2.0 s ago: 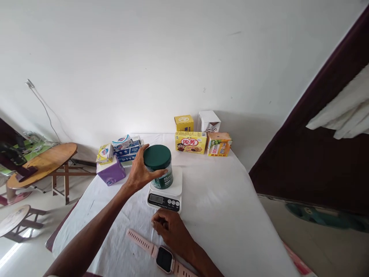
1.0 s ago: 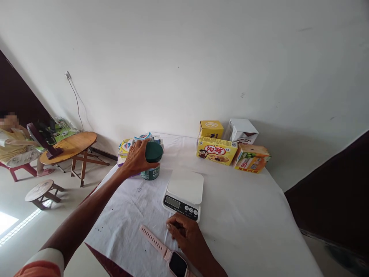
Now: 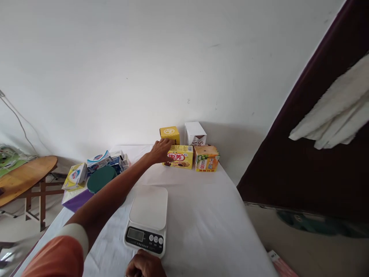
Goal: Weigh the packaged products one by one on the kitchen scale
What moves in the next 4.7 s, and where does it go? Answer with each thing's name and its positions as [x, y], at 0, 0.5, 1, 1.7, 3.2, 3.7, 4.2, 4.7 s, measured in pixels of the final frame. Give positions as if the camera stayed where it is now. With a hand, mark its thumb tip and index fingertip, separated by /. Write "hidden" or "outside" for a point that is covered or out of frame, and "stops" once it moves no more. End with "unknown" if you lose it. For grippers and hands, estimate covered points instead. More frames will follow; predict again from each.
long yellow snack box: [178, 157] [174, 156] [145, 205] [143, 208] [81, 215] stops
yellow WATER box: [170, 135] [170, 135] [170, 135] [170, 135] [173, 141] [158, 146] [140, 193] [139, 195]
left hand: [172, 160]/[175, 145] [173, 159]/[174, 152] [145, 212]/[149, 194] [134, 216]/[135, 196] [176, 144]/[169, 124] [157, 150]/[154, 131] [136, 205]/[138, 167] [133, 206]/[138, 166]

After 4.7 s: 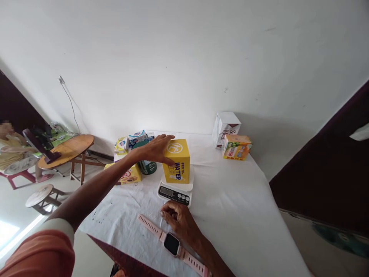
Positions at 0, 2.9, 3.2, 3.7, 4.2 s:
yellow WATER box: [176, 161] [109, 185] stops
small orange box: [236, 148] [219, 151] [186, 161] [179, 169] [176, 169]
left hand: [174, 165]/[178, 139] [229, 152]/[216, 141] [191, 162]/[181, 146] [182, 174]/[173, 155] [179, 174]/[172, 152]
right hand: [161, 213]/[161, 216] [164, 222]/[165, 222] [163, 216]/[162, 218] stops

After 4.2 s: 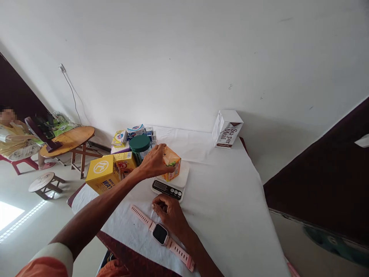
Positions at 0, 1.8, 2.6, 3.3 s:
small orange box: [171, 165] [132, 174] stops
white Super Meal box: [228, 129] [224, 127] [170, 158] [143, 132]
left hand: [173, 169]/[168, 147] [233, 123]/[224, 110] [164, 159]/[156, 137] [169, 260]/[169, 234]
right hand: [154, 206]/[153, 209] [153, 211]/[154, 206] [148, 214]/[149, 212] [175, 158]/[157, 137]

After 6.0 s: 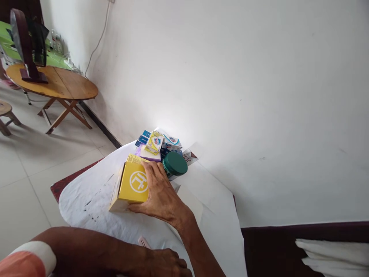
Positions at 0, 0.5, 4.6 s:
yellow WATER box: [130, 187] [156, 186] [220, 167]
right hand: [127, 208]/[138, 164] [154, 216]/[176, 165] [211, 205]/[221, 202]

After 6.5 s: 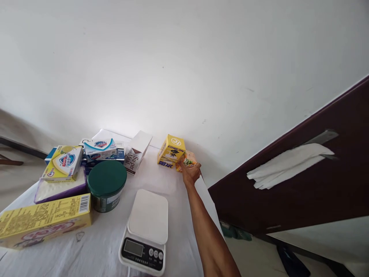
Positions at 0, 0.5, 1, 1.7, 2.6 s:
green lidded jar: [107, 186] [107, 186] [115, 188] [131, 192] [159, 203]

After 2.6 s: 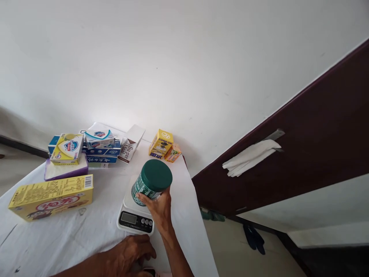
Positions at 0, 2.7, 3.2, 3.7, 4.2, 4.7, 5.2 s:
green lidded jar: [151, 183] [183, 152] stops
long yellow snack box: [53, 198] [53, 198] [53, 198] [52, 203] [142, 195] [145, 192] [158, 155]
right hand: [138, 193]/[158, 173] [178, 158]/[187, 156] [71, 208]/[86, 169] [62, 220]/[77, 201] [147, 205]/[155, 194] [154, 204]/[158, 193] [164, 160]/[167, 154]

